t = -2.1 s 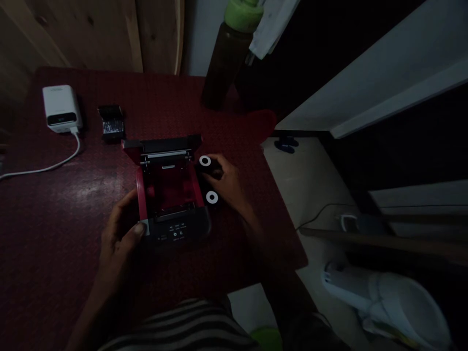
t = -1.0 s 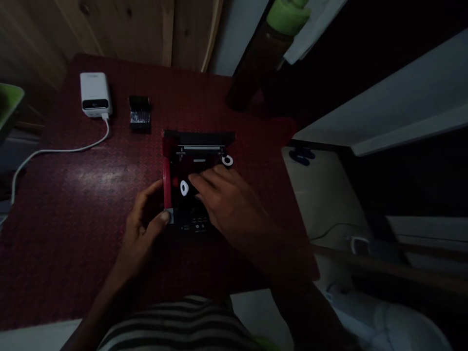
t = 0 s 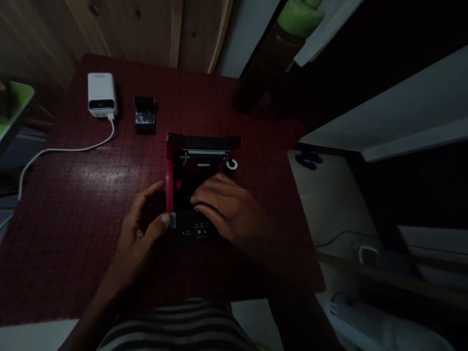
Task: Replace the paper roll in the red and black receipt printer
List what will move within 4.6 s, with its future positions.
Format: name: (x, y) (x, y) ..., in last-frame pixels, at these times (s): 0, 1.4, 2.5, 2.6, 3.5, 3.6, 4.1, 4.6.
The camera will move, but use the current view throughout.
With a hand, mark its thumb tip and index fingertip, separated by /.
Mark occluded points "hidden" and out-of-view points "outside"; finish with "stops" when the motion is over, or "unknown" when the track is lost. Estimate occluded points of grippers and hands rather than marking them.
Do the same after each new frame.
black paper roll with thick white end: (192, 191) hidden (195, 192) (195, 192) (192, 189) (205, 196) (242, 218) (235, 217)
left hand: (169, 207)/(164, 184) (175, 199)/(166, 177) (176, 206)/(170, 180) (175, 207)/(169, 181) (171, 209)/(166, 185) stops
right hand: (195, 203)/(189, 213) (208, 229)/(210, 217) (206, 238)/(226, 207) (208, 239)/(226, 207) (193, 194)/(183, 191) (207, 200)/(194, 194) (237, 221)/(231, 207) (243, 234)/(242, 200)

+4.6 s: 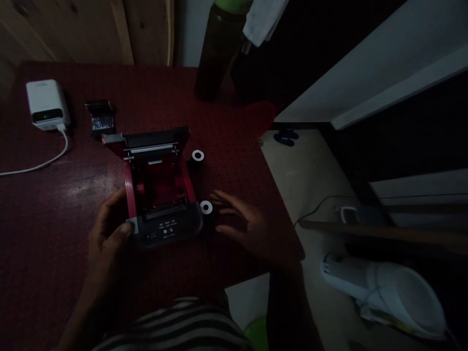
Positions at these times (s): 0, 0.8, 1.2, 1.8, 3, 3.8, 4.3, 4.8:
black paper roll with thin white end: (197, 160) (228, 184) (160, 187) (163, 187) hidden hidden hidden hidden
left hand: (133, 214)/(128, 191) (134, 214)/(130, 189) (132, 216)/(131, 192) (135, 217)/(132, 194) (132, 185)/(125, 181) (135, 207)/(127, 183) (136, 214)/(129, 186) (139, 211)/(132, 185)
right hand: (217, 223)/(211, 191) (215, 190)/(202, 175) (169, 187)/(156, 189) (168, 187)/(162, 192) (182, 216)/(164, 219) (185, 221)/(172, 200) (181, 231)/(195, 191) (178, 232)/(203, 188)

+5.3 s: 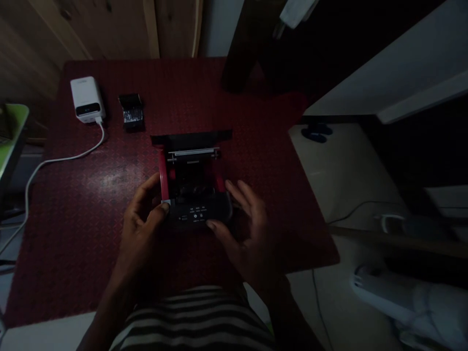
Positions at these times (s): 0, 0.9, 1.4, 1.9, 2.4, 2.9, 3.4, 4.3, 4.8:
black paper roll with thick white end: hidden hidden (233, 201) (233, 201) (235, 200) (193, 180) (189, 176) (188, 180) (193, 181)
black paper roll with thin white end: (192, 181) (186, 175) (252, 146) (233, 160) stops
left hand: (170, 198)/(163, 173) (166, 201)/(162, 178) (167, 198)/(162, 176) (167, 197)/(162, 176) (166, 199)/(162, 178) (167, 199)/(164, 178) (168, 200)/(163, 176) (154, 182)/(152, 165) (162, 132)/(169, 144)
right hand: (208, 219)/(233, 180) (189, 182)/(180, 176) (244, 152)/(252, 145) (234, 173)/(238, 155) (230, 205)/(226, 194) (204, 182)/(187, 180) (195, 175)/(180, 171) (195, 200)/(187, 207) (209, 197)/(204, 212)

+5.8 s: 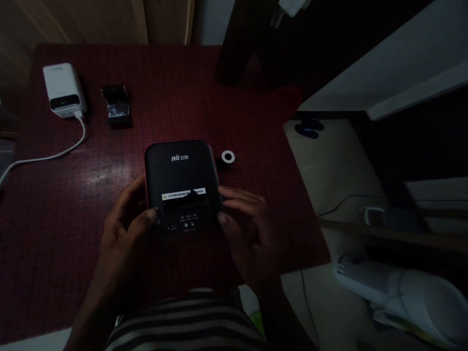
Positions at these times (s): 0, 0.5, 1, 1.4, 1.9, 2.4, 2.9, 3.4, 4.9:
black paper roll with thick white end: (181, 188) (181, 188) (181, 188) (178, 180) (176, 178) (249, 202) (222, 201) (222, 201) hidden
black paper roll with thin white end: (226, 160) (226, 160) (226, 160) (226, 160) (226, 160) (226, 160) (226, 160) (228, 161) (182, 177)
right hand: (217, 214)/(218, 207) (210, 216)/(215, 186) (208, 214)/(214, 185) (180, 179)/(167, 181) (180, 182)/(171, 179) (241, 206)/(240, 189) (229, 215)/(222, 188) (218, 167)/(221, 156) (186, 176)/(163, 181)

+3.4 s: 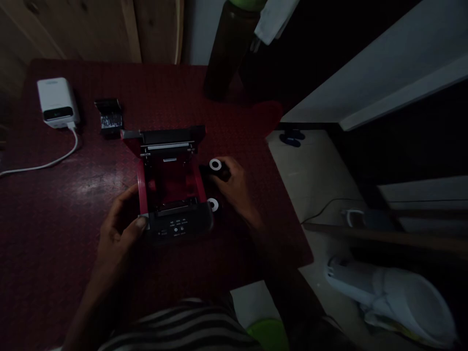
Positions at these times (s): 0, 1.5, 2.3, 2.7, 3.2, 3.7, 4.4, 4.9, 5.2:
red and black receipt printer: (172, 187) (173, 187) (167, 189) (171, 192) (172, 193) (171, 198) (172, 194) (173, 194) (171, 187)
black paper roll with thin white end: (216, 169) (172, 184) (169, 188) stops
left hand: (146, 210)/(139, 186) (149, 210)/(143, 185) (104, 125)/(136, 133) (149, 187)/(129, 159) (153, 197)/(143, 171) (148, 209)/(142, 178) (150, 210)/(144, 176) (151, 210)/(142, 176) (148, 211)/(140, 178)
right hand: (207, 174)/(209, 163) (176, 183)/(154, 188) (185, 208)/(173, 215) (183, 213)/(171, 215) (181, 213)/(170, 212) (205, 219)/(214, 194) (197, 218)/(211, 194) (196, 216)/(208, 191) (204, 193)/(189, 185)

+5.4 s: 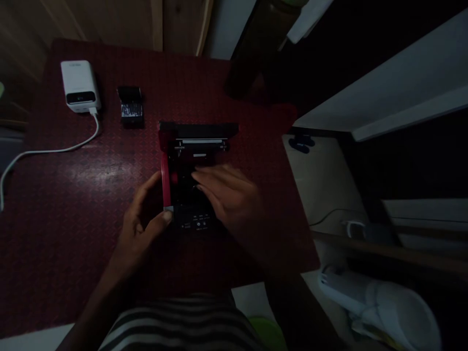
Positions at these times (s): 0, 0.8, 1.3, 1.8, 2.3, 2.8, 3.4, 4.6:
black paper roll with thick white end: hidden hidden (230, 204) (230, 204) (233, 205) (243, 204) (194, 180) (195, 188)
black paper roll with thin white end: (191, 180) (187, 178) (280, 152) (233, 170) stops
left hand: (171, 206)/(162, 172) (175, 206)/(164, 172) (175, 204)/(163, 173) (175, 205)/(161, 172) (177, 205)/(164, 172) (173, 206)/(162, 173) (175, 206)/(164, 174) (142, 115)/(151, 105)
right hand: (202, 180)/(184, 180) (196, 183)/(181, 174) (265, 161)/(275, 143) (223, 178)/(224, 162) (226, 208)/(219, 195) (239, 206)/(228, 194) (193, 174)/(187, 186) (197, 191)/(187, 199)

